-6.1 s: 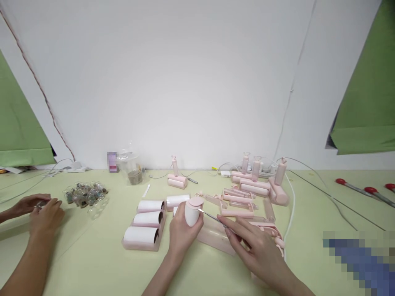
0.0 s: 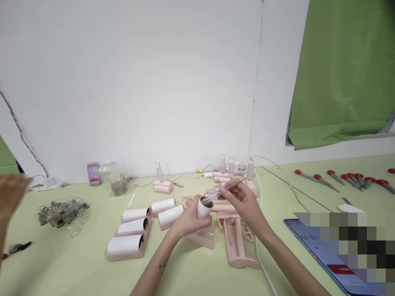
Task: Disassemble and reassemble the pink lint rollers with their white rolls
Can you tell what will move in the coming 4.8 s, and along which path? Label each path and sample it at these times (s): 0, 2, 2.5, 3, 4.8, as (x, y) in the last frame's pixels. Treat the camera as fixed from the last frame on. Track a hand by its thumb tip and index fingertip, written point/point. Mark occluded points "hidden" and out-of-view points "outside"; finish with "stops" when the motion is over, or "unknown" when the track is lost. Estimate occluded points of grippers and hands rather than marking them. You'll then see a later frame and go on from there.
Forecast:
white lint roll: (204, 208) (167, 198) (149, 200) stops
translucent pink roller cover: (201, 237) (169, 205) (149, 205) stops
white lint roll: (162, 189) (162, 189) (162, 189) (167, 184) (202, 250)
pink roller frame: (163, 184) (163, 184) (163, 184) (166, 179) (202, 238)
translucent pink roller cover: (162, 192) (162, 192) (162, 192) (168, 186) (203, 255)
translucent pink handle tube: (160, 173) (160, 173) (160, 173) (164, 171) (201, 221)
pink heart-loop handle insert: (158, 164) (158, 164) (158, 164) (163, 166) (211, 196)
left hand: (209, 216)/(207, 205) (169, 203)/(170, 187) (157, 187)/(153, 186) (168, 172)/(166, 171) (201, 250)/(196, 214)

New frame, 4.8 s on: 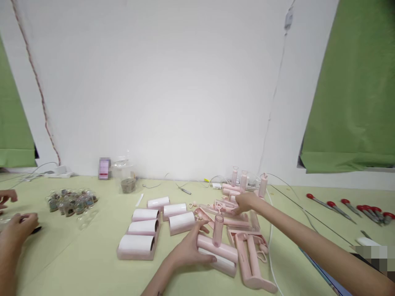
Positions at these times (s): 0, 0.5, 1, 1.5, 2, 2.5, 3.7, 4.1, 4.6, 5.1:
thin metal pry tool: hidden (221, 212) (243, 216) (248, 227) (232, 207) (221, 224) (236, 202) (246, 201) (253, 198) (255, 199)
white lint roll: (217, 260) (215, 240) (207, 227) (202, 236) (193, 223) (192, 218) (217, 208) (223, 209) (231, 204) (232, 203)
pink roller frame: (218, 247) (214, 230) (220, 225) (215, 234) (204, 219) (200, 206) (232, 202) (239, 211) (245, 214) (246, 213)
translucent pink roller cover: (217, 266) (215, 252) (219, 247) stops
translucent pink handle tube: (218, 229) (218, 215) (234, 217) (231, 227) (231, 212) hidden hidden hidden hidden hidden
left hand: (215, 260)/(208, 222) (212, 254)/(204, 227) (197, 205)/(219, 216) (212, 226)/(210, 233) (205, 217)/(196, 211) (199, 219)/(195, 211) (230, 218)/(222, 209) (235, 217)/(225, 212) (243, 211)/(232, 206) (244, 210)/(233, 206)
right hand: (230, 211)/(240, 205) (214, 213)/(218, 217) (234, 220)/(225, 212) (229, 219)/(235, 232) (233, 212)/(232, 204) (221, 228)/(212, 217) (231, 208)/(227, 199) (237, 202)/(233, 198) (245, 198)/(241, 196) (246, 198)/(242, 197)

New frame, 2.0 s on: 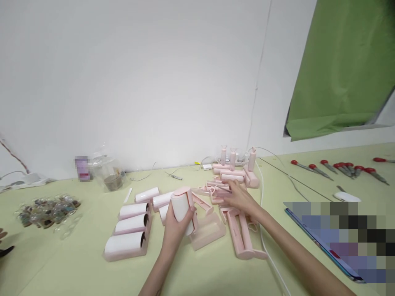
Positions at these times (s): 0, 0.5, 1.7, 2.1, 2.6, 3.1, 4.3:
thin metal pry tool: (222, 188) (211, 210) (225, 184) (235, 181) (243, 177) (244, 178) (227, 171)
white lint roll: (182, 212) (181, 207) (207, 193) (214, 192) (222, 186) (223, 184) (187, 188)
pink roller frame: (192, 209) (186, 196) (223, 186) (230, 194) (236, 196) (237, 195) (216, 186)
left hand: (193, 205)/(185, 199) (188, 208)/(184, 200) (220, 201)/(212, 193) (225, 198)/(215, 195) (233, 192)/(222, 188) (234, 191)/(223, 187) (197, 183)/(189, 184)
right hand: (224, 194)/(223, 185) (211, 214)/(202, 204) (221, 191)/(217, 182) (226, 184)/(222, 180) (234, 178)/(231, 177) (236, 178)/(232, 177) (219, 171)/(219, 177)

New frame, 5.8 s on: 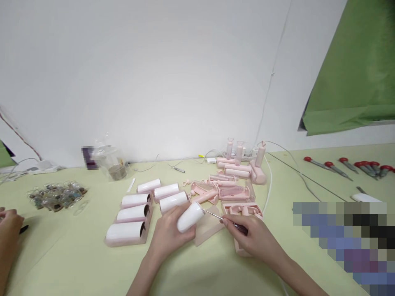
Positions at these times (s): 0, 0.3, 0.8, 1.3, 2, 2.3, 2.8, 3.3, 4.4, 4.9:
thin metal pry tool: (225, 221) (237, 199) (247, 199) (244, 203) hidden hidden hidden hidden (279, 210) (238, 176)
white lint roll: (190, 217) (188, 213) (201, 199) (209, 221) (183, 220) (169, 206) (157, 208) (162, 209) stops
translucent pink roller cover: (208, 228) (208, 228) (208, 228) (212, 230) (183, 229) (171, 214) (161, 215) stops
white lint roll: hidden hidden hidden hidden hidden hidden (252, 178) (245, 161) hidden (192, 219)
pink roller frame: (257, 173) (257, 173) (257, 173) (257, 173) (257, 173) (257, 173) (257, 173) (252, 156) hidden (203, 213)
translucent pink roller cover: hidden hidden hidden hidden hidden hidden (254, 181) (241, 164) hidden (194, 225)
translucent pink handle tube: (260, 155) (260, 155) (260, 155) (260, 155) (260, 155) (260, 155) (260, 155) (268, 145) hidden (217, 199)
pink heart-loop handle insert: (262, 145) (262, 145) (262, 145) (262, 145) (262, 145) (262, 145) (258, 150) (288, 130) (250, 210) (231, 179)
white lint roll in pink cover: (173, 203) (173, 203) (173, 203) (173, 203) (173, 203) (169, 194) stops
round pink end cap: (198, 208) (214, 220) (214, 220) hidden hidden hidden hidden hidden hidden hidden
left hand: (191, 225)/(194, 205) (193, 219)/(191, 201) (207, 205)/(200, 190) (212, 225)/(214, 214) (170, 227)/(186, 214) (160, 214)/(171, 204) (172, 223)/(179, 219) (198, 220)/(187, 200) unknown
right hand: (225, 220)/(225, 233) (239, 204)/(233, 207) (247, 197)/(246, 196) (245, 201)/(244, 202) unknown

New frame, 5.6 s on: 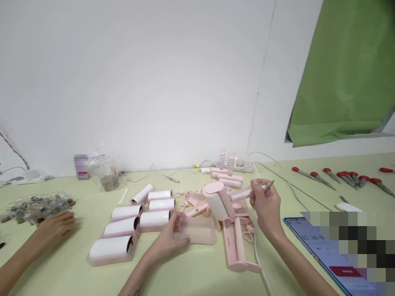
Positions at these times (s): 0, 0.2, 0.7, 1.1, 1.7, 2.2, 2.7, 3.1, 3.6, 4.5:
thin metal pry tool: (265, 187) (263, 196) (236, 219) (251, 206) (230, 217) (211, 227) (211, 218) (217, 209) (219, 185) (230, 186)
white lint roll: (217, 205) (208, 213) (190, 243) (190, 258) (180, 229) (181, 224) (187, 220) (197, 237) (206, 221) (178, 218)
pink roller frame: (226, 202) (215, 203) (201, 238) (204, 257) (190, 226) (189, 211) (197, 219) (210, 247) (222, 226) (215, 199)
translucent pink handle tube: (242, 195) (235, 198) (211, 226) (234, 219) (222, 201) (223, 202) (223, 202) hidden hidden hidden
left hand: (191, 239)/(188, 216) (190, 232)/(183, 208) (199, 234)/(200, 228) (198, 258)/(208, 251) (184, 216)/(182, 211) (189, 224)/(184, 213) (196, 215)/(186, 211) (211, 233)/(208, 221) (218, 213)/(209, 201) (183, 219)/(177, 206)
right hand: (251, 180)/(253, 186) (246, 185)/(246, 189) (212, 213)/(214, 211) (229, 199)/(230, 207) (221, 195)/(217, 198) (209, 232)/(204, 238) (208, 220)/(205, 229) (210, 215)/(211, 223) (211, 194)/(216, 202) (223, 189)/(223, 188)

